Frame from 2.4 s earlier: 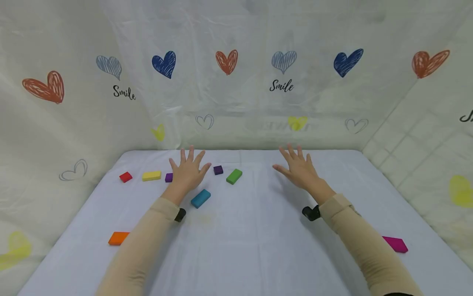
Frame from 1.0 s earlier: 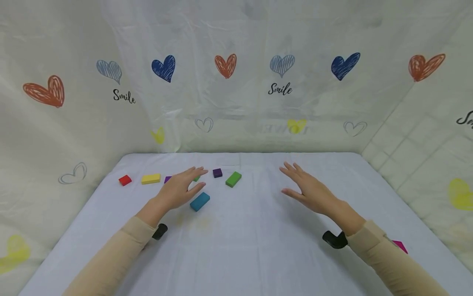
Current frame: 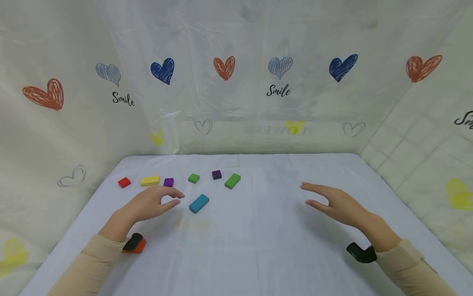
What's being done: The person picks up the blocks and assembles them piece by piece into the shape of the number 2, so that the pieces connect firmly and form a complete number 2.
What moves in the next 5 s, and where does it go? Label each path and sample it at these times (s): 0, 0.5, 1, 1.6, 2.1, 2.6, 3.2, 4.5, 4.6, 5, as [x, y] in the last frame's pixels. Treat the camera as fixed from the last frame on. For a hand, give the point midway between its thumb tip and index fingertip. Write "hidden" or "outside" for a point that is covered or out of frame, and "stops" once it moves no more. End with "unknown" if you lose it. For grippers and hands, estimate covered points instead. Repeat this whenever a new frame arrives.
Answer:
long orange block: [135, 247] [135, 247] [135, 247] [135, 247] [135, 247] [135, 247] [132, 244] [144, 234] [145, 234] [155, 234]
magenta block: [389, 247] [389, 247] [389, 247] [389, 247] [389, 247] [389, 247] [390, 247] [375, 236] [373, 236] [366, 234]
left hand: [186, 202] [177, 214] [165, 222] [159, 231] [155, 239] [151, 245] [143, 248] [160, 237] [162, 237] [172, 235]
right hand: [311, 195] [325, 211] [339, 223] [360, 234] [368, 242] [377, 244] [384, 246] [373, 238] [372, 237] [364, 234]

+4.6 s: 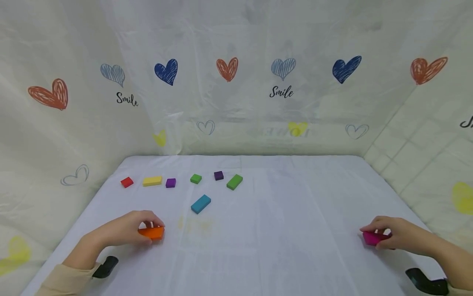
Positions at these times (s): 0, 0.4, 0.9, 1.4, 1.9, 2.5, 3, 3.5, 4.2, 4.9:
long orange block: [148, 234] [158, 232] [168, 229] [176, 229] [183, 229] [192, 230] [202, 230] [208, 232] [212, 233] [220, 236]
magenta block: [377, 239] [369, 236] [356, 233] [341, 230] [332, 230] [319, 231] [312, 230] [303, 230] [290, 231] [279, 234]
left hand: [164, 237] [174, 235] [184, 232] [192, 232] [198, 232] [208, 233] [219, 233] [225, 234] [228, 236] [236, 239]
right hand: [375, 240] [367, 237] [355, 236] [340, 233] [331, 235] [319, 237] [311, 237] [302, 236] [290, 235] [279, 238]

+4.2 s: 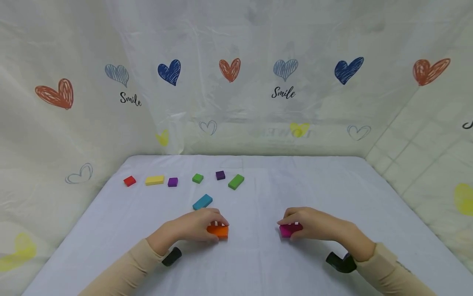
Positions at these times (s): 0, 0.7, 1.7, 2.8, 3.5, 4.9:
long orange block: [214, 232] [221, 235] [226, 235] [224, 236] [228, 236] [232, 235]
magenta block: [291, 230] [280, 234] [268, 235] [266, 234] [261, 235] [259, 236]
left hand: [230, 235] [237, 238] [242, 239] [227, 238] [232, 238] [236, 237]
right hand: [291, 235] [280, 238] [267, 240] [274, 239] [269, 239] [267, 240]

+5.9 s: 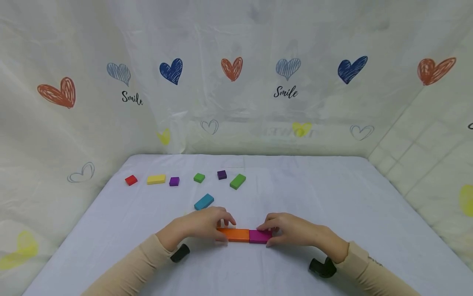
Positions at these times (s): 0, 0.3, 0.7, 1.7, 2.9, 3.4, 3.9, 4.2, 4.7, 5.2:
blue block: [204, 202] [204, 202] [204, 202] [205, 203] [210, 202] [215, 204] [219, 206] [223, 208] [225, 210] [228, 214]
left hand: [237, 235] [230, 217] [211, 196] [210, 200] [215, 203] [220, 204] [225, 205] [228, 207] [231, 210] [234, 214]

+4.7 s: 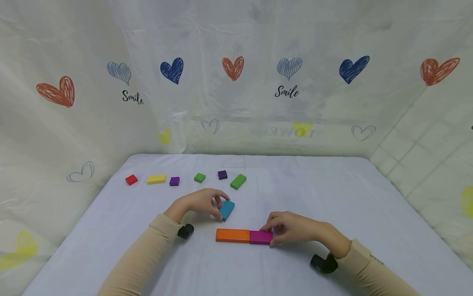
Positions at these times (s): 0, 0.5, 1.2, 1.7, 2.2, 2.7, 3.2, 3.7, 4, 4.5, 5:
left hand: [232, 211] [235, 214] stops

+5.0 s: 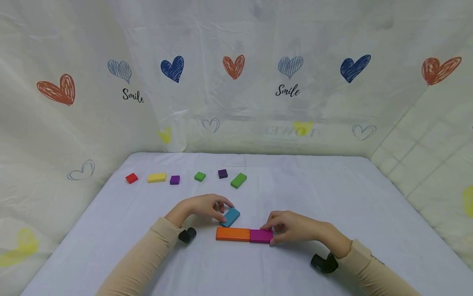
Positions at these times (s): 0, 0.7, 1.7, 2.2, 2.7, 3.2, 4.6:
long green block: [239, 180] [239, 180] [239, 180] [239, 180] [239, 180] [238, 180] [246, 188]
right hand: [272, 239] [272, 240] [272, 238] [267, 205] [249, 181] [243, 181] [253, 191]

